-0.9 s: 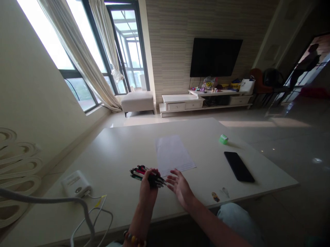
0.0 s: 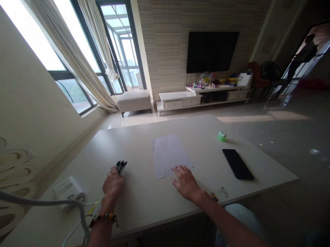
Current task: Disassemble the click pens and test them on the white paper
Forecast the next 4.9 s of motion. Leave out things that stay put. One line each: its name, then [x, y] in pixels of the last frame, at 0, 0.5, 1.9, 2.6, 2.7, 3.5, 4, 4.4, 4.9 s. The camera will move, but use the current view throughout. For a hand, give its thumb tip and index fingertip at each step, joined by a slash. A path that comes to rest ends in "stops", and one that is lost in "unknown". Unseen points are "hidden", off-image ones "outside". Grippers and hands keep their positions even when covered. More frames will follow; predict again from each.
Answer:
bunch of colored click pens: [120, 168] [121, 169] [116, 173] [113, 177] stops
green click pen: hidden hidden [128, 172] [129, 167] [131, 167] [168, 171] [166, 178] stops
left hand: [121, 174]/[117, 170] [125, 167]/[110, 167] [123, 170]/[115, 168] [130, 172]/[129, 174] [134, 168]/[133, 171] [165, 174]/[168, 170] [162, 179]/[163, 185] [162, 179]/[164, 182] [163, 179]/[164, 182]
right hand: [172, 179]/[170, 170] [169, 179]/[174, 165] [173, 177]/[176, 164] [177, 179]/[178, 169] [177, 177]/[176, 171] [174, 169]/[174, 179] [171, 179]/[170, 181] [172, 172]/[172, 179] [172, 173]/[173, 175]

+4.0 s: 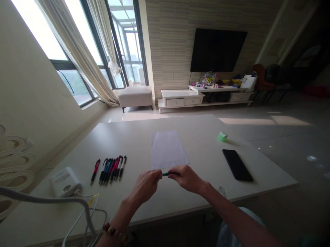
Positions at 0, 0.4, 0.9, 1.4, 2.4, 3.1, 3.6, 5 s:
green click pen: [165, 174] [164, 172] [165, 173] [165, 171] [168, 169] [171, 178] [167, 177] [172, 179]
black pen grip section with silver tip: [172, 174] [171, 171] [172, 171] [173, 168] [174, 163] [184, 153] [180, 161] [198, 151]
thin pen ink refill: hidden hidden hidden hidden hidden [177, 166] [167, 162] [169, 160]
left hand: [161, 175]/[162, 181] [161, 175]/[162, 178] [161, 175]/[163, 178] [162, 174]/[164, 175] [167, 173]/[172, 170] [177, 172]/[177, 179] [173, 168]/[175, 171] [174, 166]/[178, 167]
right hand: [170, 176]/[168, 177] [171, 168]/[171, 176] [171, 170]/[172, 172] [172, 170]/[173, 168] [176, 165]/[176, 160] [185, 154]/[183, 148] [182, 160]/[179, 155] [195, 149]/[196, 154]

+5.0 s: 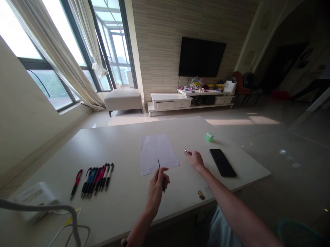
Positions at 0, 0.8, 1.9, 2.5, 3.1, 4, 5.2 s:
green click pen: [163, 183] [158, 187] [161, 190] [151, 179] [163, 198] [160, 185] [165, 179]
black pen grip section with silver tip: [188, 153] [190, 155] [173, 180] stops
thin pen ink refill: [159, 164] [155, 167] [162, 172] [151, 164] [163, 174] [176, 179] [176, 179]
left hand: [164, 170]/[169, 171] [159, 173]/[162, 177] [164, 177]/[167, 185] [154, 167]/[156, 173] [166, 180]/[169, 187] [163, 176]/[161, 176] unknown
right hand: [185, 151]/[186, 156] [188, 156]/[188, 156] [164, 162]/[163, 165] [175, 174]/[175, 176] [163, 176]/[163, 180] [179, 172]/[179, 174] outside

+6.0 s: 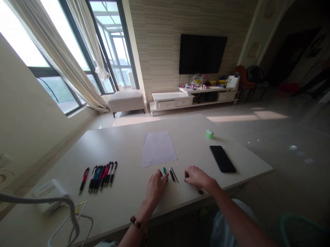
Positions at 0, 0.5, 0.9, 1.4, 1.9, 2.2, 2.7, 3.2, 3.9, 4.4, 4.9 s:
green click pen: [165, 173] [162, 172] [162, 175] [165, 177] [165, 178] [163, 176] [161, 180] [157, 180] [161, 180] stops
black pen grip section with silver tip: [172, 175] [172, 175] [172, 175] [172, 175] [172, 175] [172, 175] [172, 175] [172, 175] [172, 175] [168, 176] [165, 176]
thin pen ink refill: [175, 175] [176, 172] [176, 156] [170, 159] [166, 166] [168, 165] [165, 168] [157, 167] [162, 169] [164, 169] [161, 172]
left hand: [167, 175]/[164, 178] [165, 174]/[164, 177] [164, 179]/[165, 178] [166, 181]/[168, 178] [166, 181]/[168, 178] [164, 178]/[168, 178] [163, 174]/[166, 178] [158, 172]/[161, 175] [162, 175]/[164, 181] stops
right hand: [187, 180]/[186, 180] [179, 178]/[179, 177] [176, 165]/[176, 166] [168, 166]/[168, 167] [166, 168]/[167, 169] [166, 168]/[167, 170] [168, 171]/[167, 170] [173, 175]/[170, 171] [168, 160]/[169, 159] [165, 162]/[167, 162] [161, 171]/[162, 165]

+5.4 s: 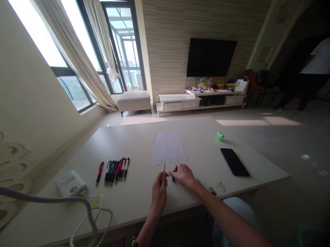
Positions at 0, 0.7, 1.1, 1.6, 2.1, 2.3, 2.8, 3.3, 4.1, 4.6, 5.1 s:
green click pen: [162, 180] [164, 181] [166, 181] [166, 177] [168, 178] [169, 176] [168, 175] [169, 175] [170, 176] [175, 166] [198, 156]
black pen grip section with silver tip: [174, 174] [171, 161] [174, 159] [171, 169] [173, 176] [174, 172] [174, 172] [174, 172] [175, 173] [184, 166] [193, 164]
left hand: [166, 174]/[169, 178] [168, 176]/[171, 181] [171, 176]/[173, 181] [170, 176]/[171, 175] [170, 180]/[171, 180] [170, 179]/[171, 179] [169, 178]/[171, 176] [170, 178]/[172, 176] [171, 179]/[172, 176] [171, 167]/[174, 168] [187, 183]/[189, 185]
right hand: [172, 171]/[176, 173] [174, 156]/[173, 158] [177, 155]/[176, 157] [172, 167]/[172, 169] [175, 170]/[181, 184] [177, 167]/[181, 177] [177, 168]/[181, 178] [177, 168]/[182, 179] [176, 167]/[183, 176] [178, 166]/[176, 166] [205, 143]/[205, 152]

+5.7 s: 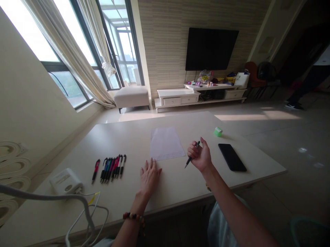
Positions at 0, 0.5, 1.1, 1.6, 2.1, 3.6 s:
green click pen: [193, 153] [187, 156] [165, 147] [163, 151] hidden [202, 144]
black pen grip section with silver tip: [188, 162] [183, 164] [158, 152] [158, 157] hidden hidden
left hand: [159, 169]/[155, 161] [163, 173]/[158, 164] [162, 175]/[158, 164] [162, 175]/[158, 164] [162, 175]/[158, 165] [123, 169]/[120, 172]
right hand: [199, 138]/[198, 146] [185, 143]/[182, 146] [156, 148]/[156, 151] [157, 154]/[157, 158] unknown

